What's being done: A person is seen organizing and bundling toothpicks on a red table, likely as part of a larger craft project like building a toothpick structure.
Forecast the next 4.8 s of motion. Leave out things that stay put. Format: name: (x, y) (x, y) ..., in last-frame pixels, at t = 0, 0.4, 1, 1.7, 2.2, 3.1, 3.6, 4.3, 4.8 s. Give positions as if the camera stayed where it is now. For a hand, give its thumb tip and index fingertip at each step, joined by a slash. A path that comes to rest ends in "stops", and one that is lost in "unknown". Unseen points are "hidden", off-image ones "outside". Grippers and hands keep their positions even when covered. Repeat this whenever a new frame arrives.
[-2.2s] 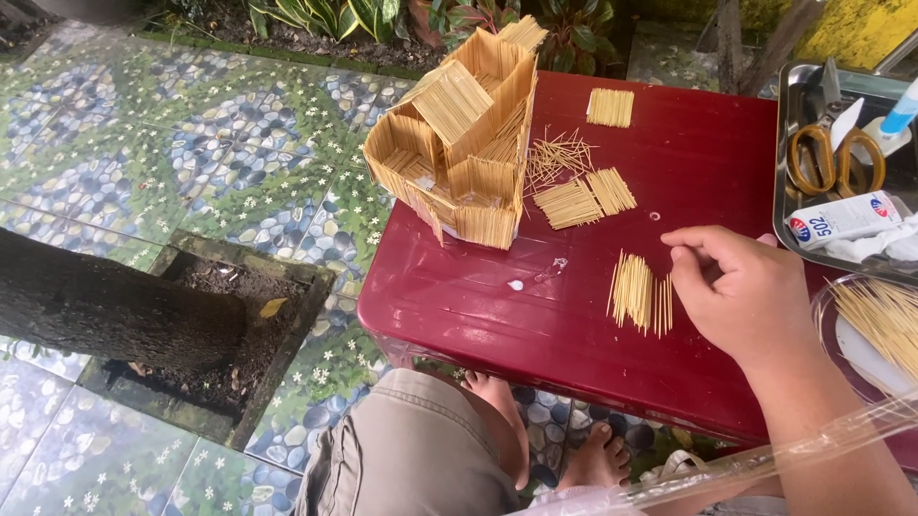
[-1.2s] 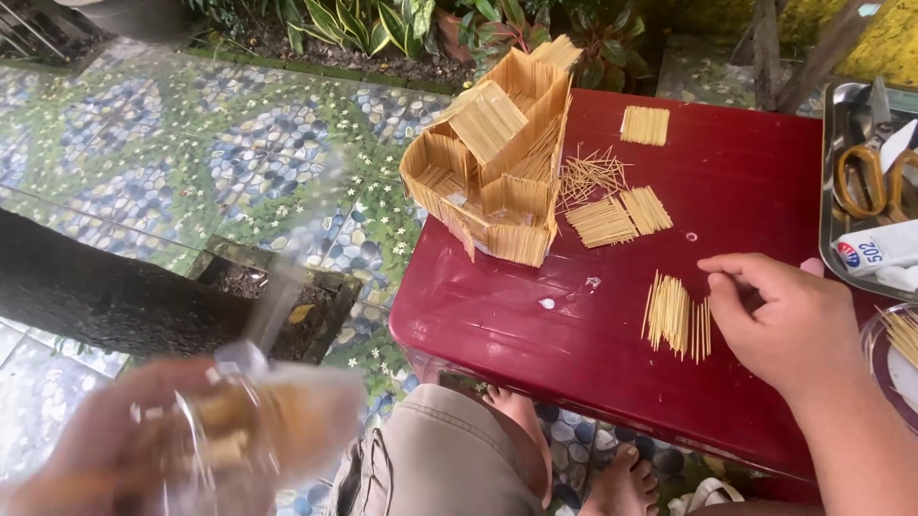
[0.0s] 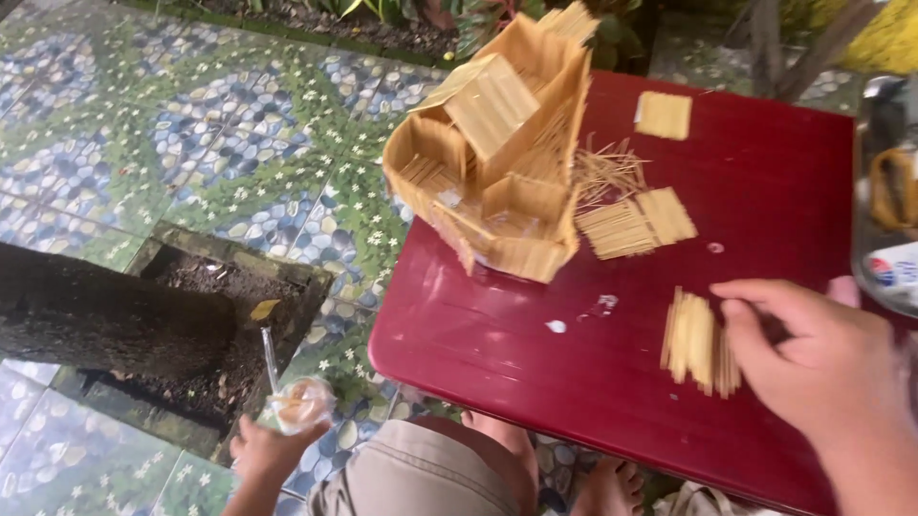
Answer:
clear plastic drink cup with straw: (301, 406) (347, 430) stops
toothpick wall panel: (528, 258) (528, 258) (528, 258) (528, 258) (528, 258) (528, 258) (528, 258) (534, 310) (533, 305)
left hand: (329, 425)/(246, 420) (449, 507)/(444, 504) (590, 244)/(598, 237) (615, 290)/(623, 277) (626, 303)/(628, 287) (594, 290)/(578, 241) (628, 310)/(630, 267) (527, 258)/(487, 273) (507, 260)/(484, 281)
right hand: (734, 302)/(721, 291) (660, 300)/(650, 289) (675, 307)/(660, 294) (655, 307)/(644, 296) (658, 306)/(647, 295) (656, 309)/(644, 296) (658, 309)/(645, 298) (668, 312)/(648, 302) (671, 308)/(651, 299)

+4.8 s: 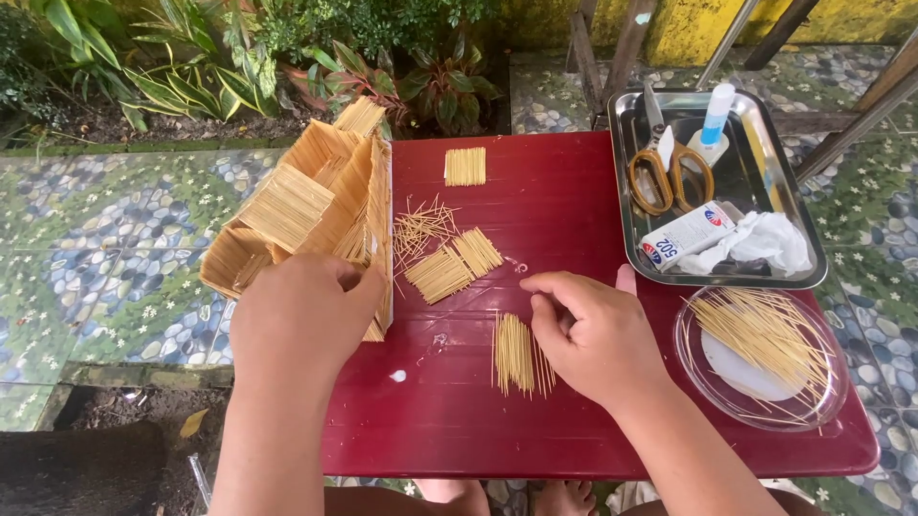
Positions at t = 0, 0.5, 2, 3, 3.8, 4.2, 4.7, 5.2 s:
left hand: (376, 278)/(366, 301) (378, 281)/(366, 304) (372, 317)/(358, 320) (378, 322)/(360, 323) (368, 318)/(357, 320) (369, 319)/(357, 318) (402, 301)/(369, 309) (385, 299)/(375, 325)

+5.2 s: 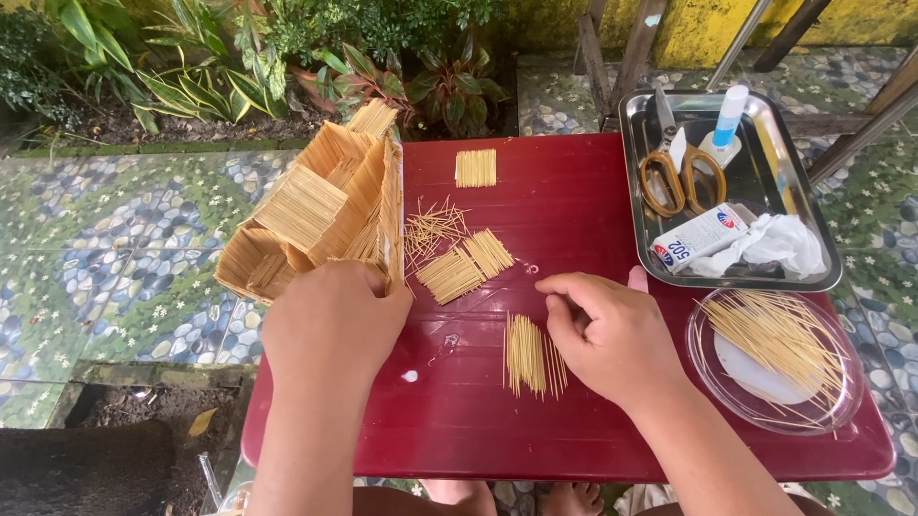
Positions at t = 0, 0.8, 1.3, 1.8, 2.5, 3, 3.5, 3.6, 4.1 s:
left hand: (397, 298)/(387, 324) (386, 296)/(380, 313) (377, 284)/(370, 293) (365, 283)/(384, 252) (376, 290)/(385, 258) (337, 298)/(362, 242) (347, 321)/(368, 282) (352, 319)/(367, 286) (327, 319)/(370, 292)

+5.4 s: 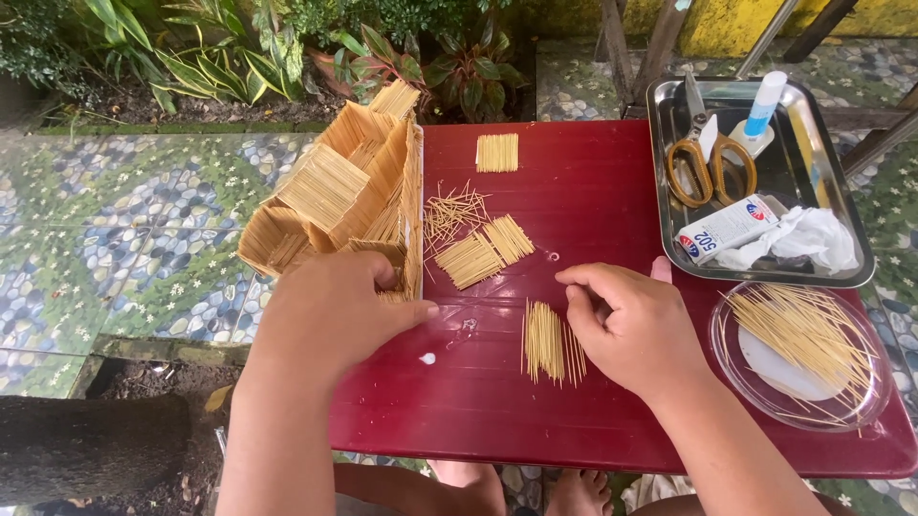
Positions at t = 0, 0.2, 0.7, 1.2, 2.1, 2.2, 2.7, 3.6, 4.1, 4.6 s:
toothpick wall panel: (392, 298) (389, 298) (391, 299) (390, 300) (378, 312) stops
left hand: (424, 308)/(391, 289) (422, 305)/(392, 295) (416, 306)/(383, 306) (416, 309)/(378, 320) (407, 336)/(384, 311) (398, 339)/(382, 309) (346, 316)/(346, 295) (342, 311)/(348, 295) (343, 312)/(349, 293) (347, 315)/(352, 300)

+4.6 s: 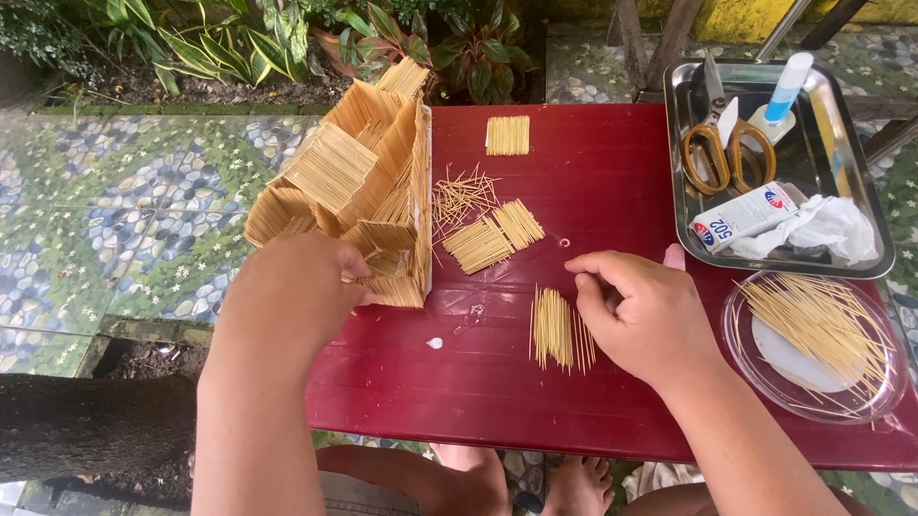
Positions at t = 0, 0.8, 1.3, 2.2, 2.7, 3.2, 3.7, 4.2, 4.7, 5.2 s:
left hand: (355, 298)/(360, 283) (396, 276)/(389, 255) (592, 302)/(595, 271) (620, 320)/(581, 236) (586, 295)/(566, 237) (659, 357)/(633, 256) (694, 403)/(690, 305) (691, 408)/(675, 285) (694, 403)/(622, 243) (687, 422)/(676, 274)
right hand: (584, 278)/(566, 276) (583, 279)/(570, 273) (595, 297)/(574, 282) (581, 273)/(567, 249) (597, 262)/(588, 229) (587, 289)/(573, 219) (565, 310)/(528, 266) (566, 305)/(524, 283) (573, 302)/(579, 217) (544, 412)/(519, 327)

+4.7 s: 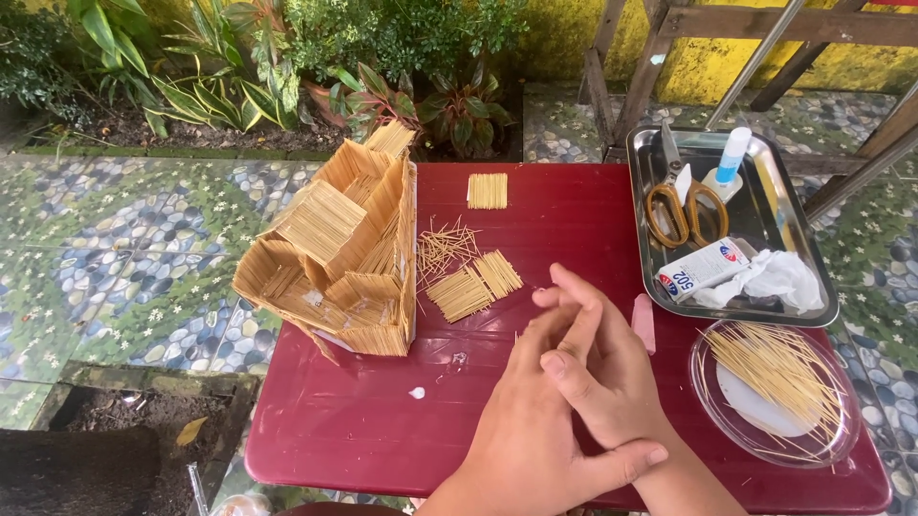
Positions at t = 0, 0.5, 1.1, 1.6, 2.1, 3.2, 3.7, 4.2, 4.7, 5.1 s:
left hand: (662, 452)/(592, 299) (657, 470)/(641, 328) (653, 470)/(649, 351) (629, 426)/(648, 363) (637, 435)/(648, 362) (619, 396)/(635, 384) (595, 389)/(608, 383) (468, 320)/(485, 272) (491, 315)/(494, 282) (490, 312)/(501, 285)
right hand: (549, 354)/(553, 272) (524, 463)/(500, 377) (522, 472)/(498, 432) (535, 386)/(505, 369) (536, 385)/(506, 368) (531, 394)/(510, 362) (518, 379)/(504, 344) (592, 308)/(593, 259) (590, 311)/(573, 284) (591, 308)/(567, 291)

